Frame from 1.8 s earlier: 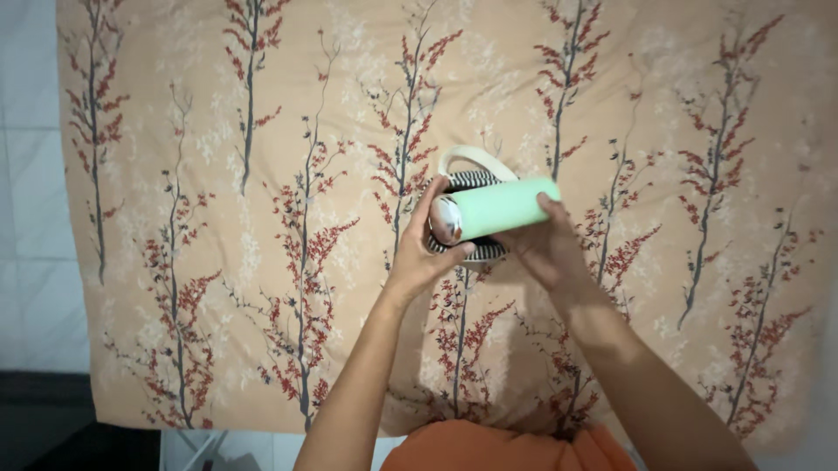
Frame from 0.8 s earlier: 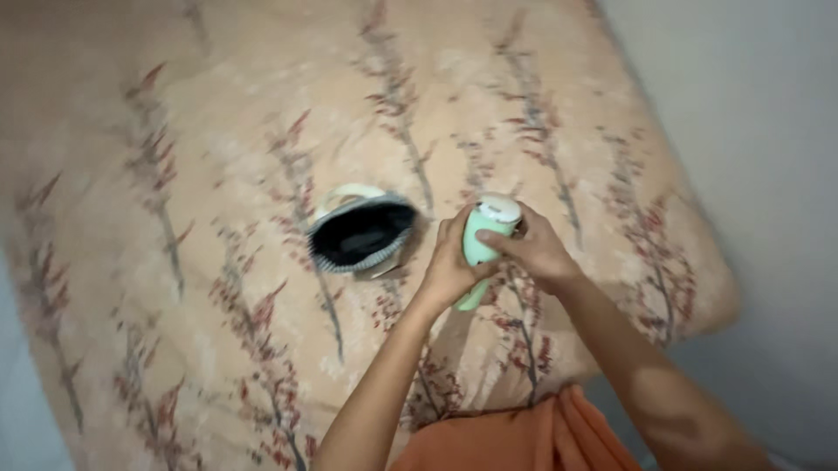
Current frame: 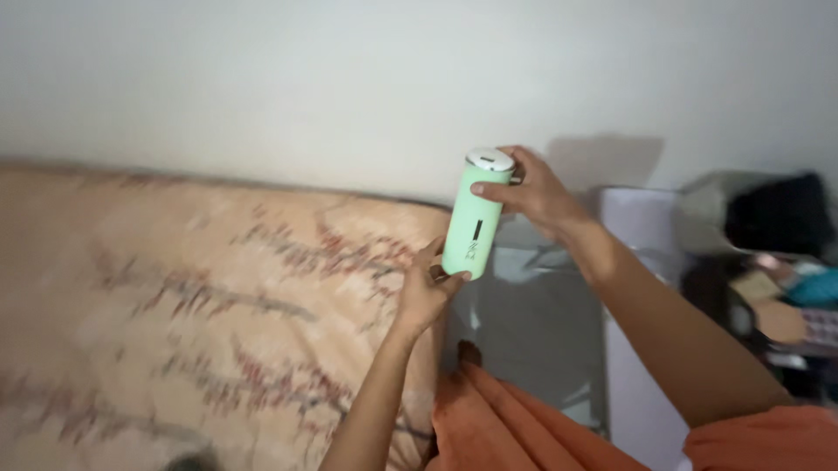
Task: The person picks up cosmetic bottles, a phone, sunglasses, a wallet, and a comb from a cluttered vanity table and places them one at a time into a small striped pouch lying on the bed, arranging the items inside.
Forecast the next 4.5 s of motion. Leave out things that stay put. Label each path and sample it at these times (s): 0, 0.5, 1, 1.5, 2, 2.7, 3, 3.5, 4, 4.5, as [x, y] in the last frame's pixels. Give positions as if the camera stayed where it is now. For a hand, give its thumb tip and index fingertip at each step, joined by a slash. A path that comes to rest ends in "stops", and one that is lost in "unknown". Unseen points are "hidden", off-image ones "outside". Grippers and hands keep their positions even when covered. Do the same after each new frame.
mint green bottle with silver cap: [477, 215] [651, 195] [663, 202] [667, 204] [675, 194] [674, 192] [677, 185] stops
left hand: [467, 276]/[451, 233] [604, 229]/[601, 203] [630, 223]/[628, 199] [634, 231]/[637, 203] [629, 233]/[631, 204] [618, 237]/[626, 204] [605, 235]/[613, 209] [516, 289]/[525, 267] [338, 393]/[330, 373] outside
right hand: [478, 187]/[487, 158] [693, 168]/[720, 153] [674, 190]/[722, 179] [678, 189]/[723, 183] [670, 190]/[720, 177] [664, 193]/[727, 175] [668, 199]/[740, 179] [554, 233]/[557, 204] [303, 352]/[279, 351] outside

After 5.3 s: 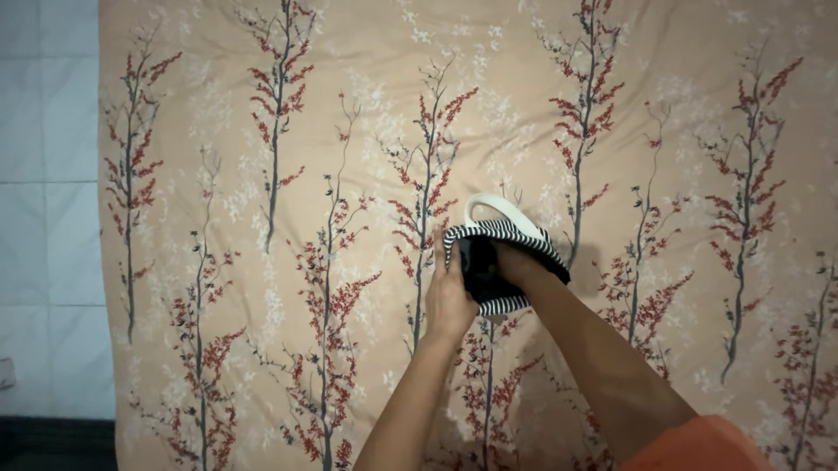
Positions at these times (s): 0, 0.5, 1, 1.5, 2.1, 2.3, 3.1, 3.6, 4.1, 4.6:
black smartphone: hidden hidden [500, 273] [534, 310] outside outside outside outside outside outside
left hand: [462, 300]/[452, 243] [461, 293]/[454, 238] [465, 294]/[453, 245] [503, 314]/[507, 287] [667, 457]/[688, 424] outside outside outside outside outside
right hand: [483, 229]/[471, 239] [474, 250]/[462, 249] [520, 265]/[517, 249] [554, 288]/[545, 271] [762, 461]/[740, 433] outside outside outside outside outside

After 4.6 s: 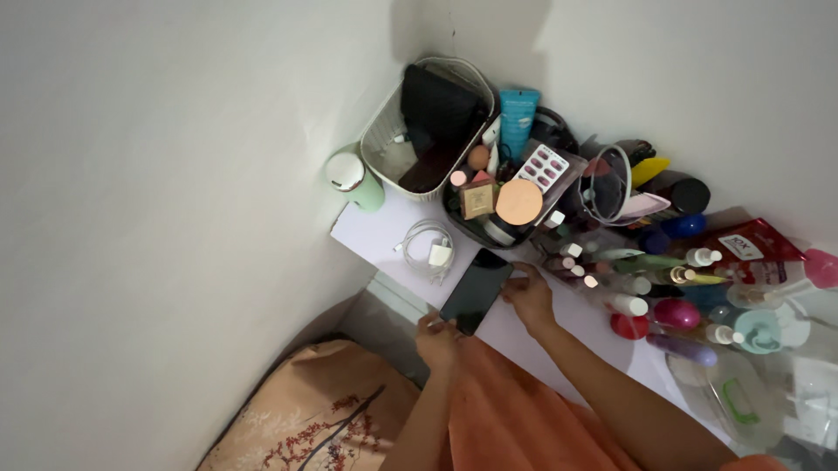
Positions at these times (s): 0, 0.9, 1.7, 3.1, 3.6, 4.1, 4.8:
left hand: [448, 322]/[438, 310] [445, 325]/[431, 305] [434, 419]/[432, 405] outside outside outside outside
right hand: [502, 283]/[510, 264] [502, 283]/[515, 262] [510, 323]/[517, 300] outside outside outside outside

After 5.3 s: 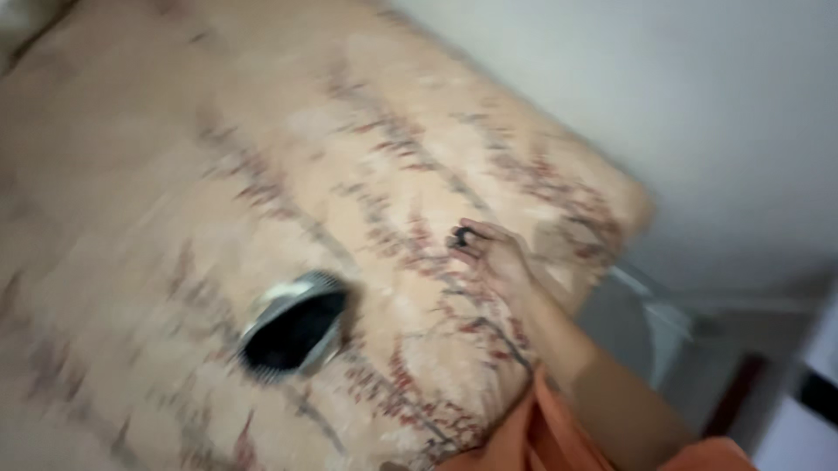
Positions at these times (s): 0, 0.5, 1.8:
small key with black head: [461, 237] [712, 324] [767, 462]
left hand: [403, 435]/[403, 424] [490, 370]/[487, 363] [639, 303]/[627, 301]
right hand: [469, 234]/[460, 221] [724, 328]/[717, 314] outside/[765, 470]

